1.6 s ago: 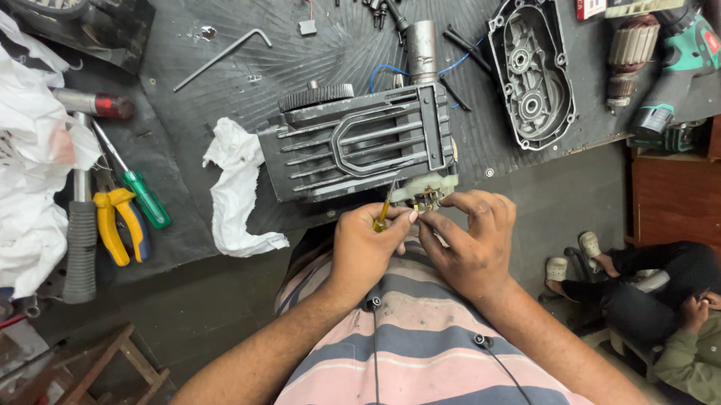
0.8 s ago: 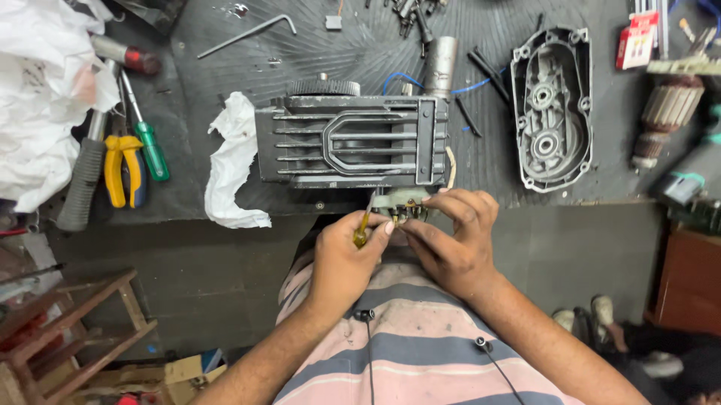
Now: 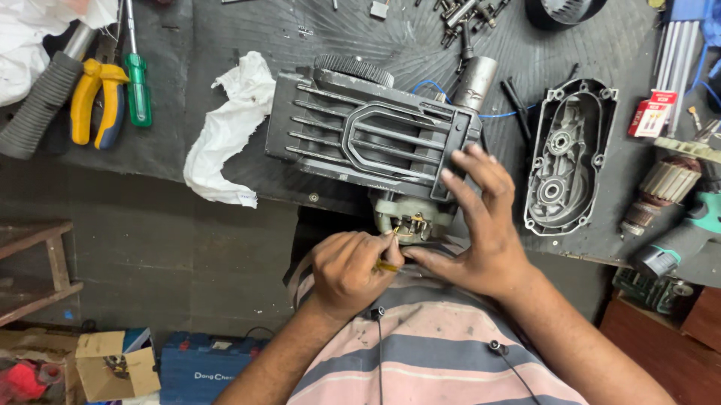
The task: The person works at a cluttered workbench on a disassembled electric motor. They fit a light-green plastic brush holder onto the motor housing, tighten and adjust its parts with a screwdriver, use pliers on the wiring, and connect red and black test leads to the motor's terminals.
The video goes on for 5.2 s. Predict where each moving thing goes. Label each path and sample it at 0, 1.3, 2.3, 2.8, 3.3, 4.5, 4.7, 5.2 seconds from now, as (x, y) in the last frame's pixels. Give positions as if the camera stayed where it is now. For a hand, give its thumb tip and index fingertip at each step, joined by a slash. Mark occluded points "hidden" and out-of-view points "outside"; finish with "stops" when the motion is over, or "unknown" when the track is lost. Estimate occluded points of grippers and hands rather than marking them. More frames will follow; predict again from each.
finned motor housing with light-green brush holder: (374, 141) (372, 144) (369, 145) (367, 145) (371, 147) (388, 137) (386, 140) (385, 151)
small yellow screwdriver: (385, 266) (382, 263) (374, 245) (373, 246) (369, 266) (359, 266) (363, 273) (353, 256)
left hand: (396, 237)/(386, 242) (400, 249)/(390, 241) (383, 248)/(386, 235) (380, 252)/(388, 233) (378, 258)/(391, 233) (370, 268)/(380, 247) (382, 268)/(393, 251) (366, 258)/(381, 245)
right hand: (409, 249)/(441, 177) (413, 248)/(440, 171) (398, 244)/(424, 187) (401, 247)/(426, 187) (401, 248)/(423, 184) (407, 241)/(420, 187) (408, 244)/(420, 188) (389, 245)/(418, 189)

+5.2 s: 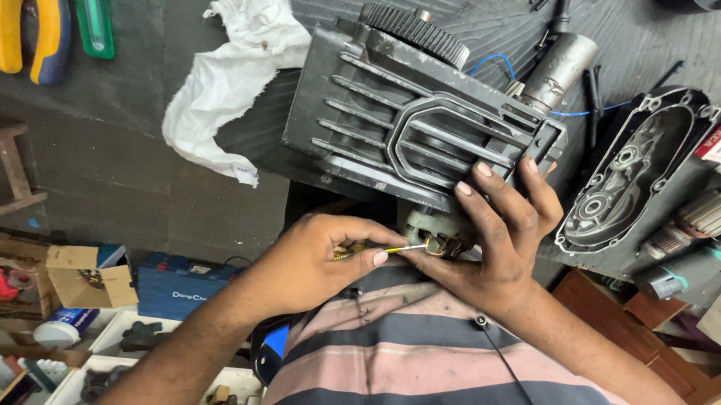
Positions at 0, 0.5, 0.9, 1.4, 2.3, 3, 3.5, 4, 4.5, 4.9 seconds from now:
finned motor housing with light-green brush holder: (422, 129) (417, 137) (417, 140) (417, 140) (413, 144) (403, 126) (419, 121) (400, 201) (392, 160) (391, 151)
small yellow screwdriver: (366, 252) (352, 248) (355, 249) (347, 266) (356, 258) (236, 167) (261, 118) (259, 196) (259, 36) (240, 54)
left hand: (381, 258)/(399, 243) (377, 257)/(398, 244) (378, 260)/(397, 245) (378, 269)/(397, 250) (373, 269)/(388, 243) (279, 158)/(262, 128) (304, 143)/(294, 102) (315, 217)/(272, 187) (314, 66)/(258, 54) (269, 113)/outside
right hand: (407, 242)/(460, 192) (405, 250)/(454, 201) (405, 251)/(455, 207) (408, 257)/(452, 211) (410, 252)/(452, 207) (452, 251)/(475, 226) (483, 241)/(482, 203) (526, 280)/(495, 256) (429, 238)/(547, 221) (413, 248)/(513, 137)

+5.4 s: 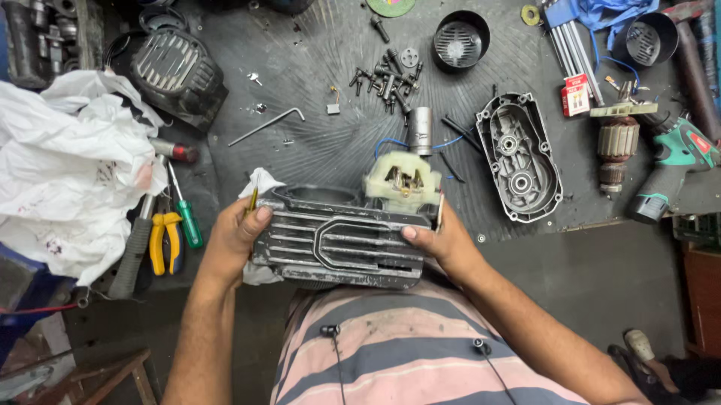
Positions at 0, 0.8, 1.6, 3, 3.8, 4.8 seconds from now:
finned motor housing with light-green brush holder: (347, 234) (341, 229) (338, 226) (332, 218) (352, 227) (352, 227)
small yellow screwdriver: (254, 202) (246, 210) (285, 172) stops
yellow and blue long-nose pliers: (164, 231) (164, 231) (164, 231) (164, 231) (162, 235) (329, 165)
left hand: (266, 215)/(280, 203) (254, 224)/(238, 206) (215, 244)/(201, 238) (391, 208)/(377, 184) (187, 245)/(163, 254) (330, 197)/(202, 128)
right hand: (408, 234)/(407, 191) (405, 237)/(432, 194) (458, 229)/(460, 212) (576, 101)/(587, 93) (568, 104)/(575, 90) (476, 184)/(474, 159)

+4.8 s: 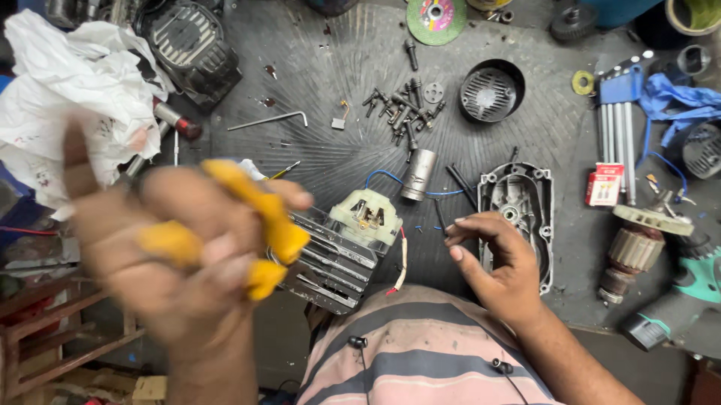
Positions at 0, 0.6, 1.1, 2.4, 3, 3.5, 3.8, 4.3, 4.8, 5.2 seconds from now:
finned motor housing with light-green brush holder: (332, 256) (279, 237) (287, 242) (289, 237) (334, 259) stops
yellow and blue long-nose pliers: (231, 231) (345, 213) (369, 234) (345, 255) (361, 238) (382, 261) (440, 270) (481, 269) (472, 258) (470, 260)
small grey carbon brush: (338, 123) (338, 123) (338, 123) (338, 123) (338, 123) (338, 123) (344, 141) (356, 177) (369, 218) (373, 226)
left hand: (234, 257)/(111, 156) (364, 247)/(331, 246) (397, 278)/(356, 266) (378, 263)/(348, 241) (380, 285)/(358, 199) (316, 138)/(319, 114) (353, 128)/(355, 109) (341, 120)/(344, 109) (360, 223)/(366, 208) (364, 237)/(368, 219)
right hand: (455, 252)/(460, 226) (388, 264)/(384, 228) (391, 263)/(387, 229) (388, 267)/(386, 232) (351, 283)/(387, 179) (348, 236)/(365, 230) (418, 255)/(446, 257) (516, 264)/(517, 268) (506, 255)/(508, 256) (499, 257)/(503, 256)

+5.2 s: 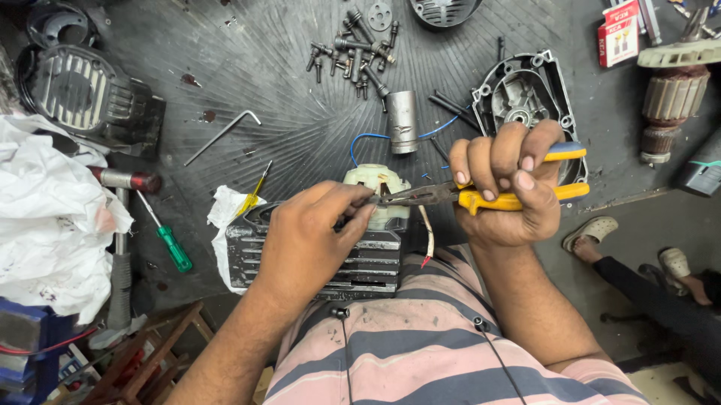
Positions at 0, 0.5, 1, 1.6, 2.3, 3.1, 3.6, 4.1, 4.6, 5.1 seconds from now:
finned motor housing with light-green brush holder: (344, 250) (344, 250) (344, 250) (344, 250) (344, 250) (344, 250) (339, 245) (324, 244) stops
yellow and blue long-nose pliers: (490, 189) (488, 196) (490, 203) (486, 197) (484, 193) (483, 189) (542, 182) (511, 210) (511, 208) (508, 205)
left hand: (369, 212)/(365, 192) (373, 211)/(363, 200) (373, 219)/(364, 204) (359, 237)/(365, 208) (368, 208)/(364, 191) (349, 225)/(363, 197) (352, 207)/(355, 181) (355, 209)/(357, 199) (362, 200)/(354, 182) (362, 197)/(345, 194)
right hand: (523, 178)/(527, 173) (517, 190)/(526, 183) (512, 201)/(523, 192) (512, 192)/(523, 183) (514, 193)/(525, 185) (518, 182)/(524, 178) (611, 171)/(592, 171) (560, 208)/(546, 195) (553, 203)/(542, 192) (550, 200)/(539, 185)

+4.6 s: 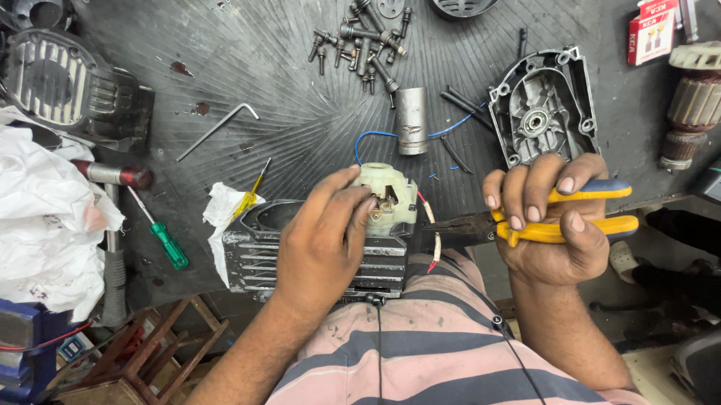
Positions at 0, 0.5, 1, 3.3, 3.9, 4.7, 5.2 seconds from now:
yellow and blue long-nose pliers: (530, 223) (527, 220) (530, 220) (257, 89) stops
red wire with white sleeve: (435, 234) (435, 234) (435, 234) (435, 234) (418, 213) (431, 194) (427, 191)
left hand: (368, 205)/(360, 187) (368, 201)/(349, 198) (369, 204)/(361, 184) outside (442, 264)/(417, 252) (451, 245)/(438, 247) (472, 243)/(459, 249)
right hand: (574, 218)/(562, 204) (572, 215)/(560, 197) (579, 215)/(566, 199) (299, 124)/(266, 139) (458, 241)/(428, 237) (469, 210)/(443, 216) (468, 206)/(444, 211)

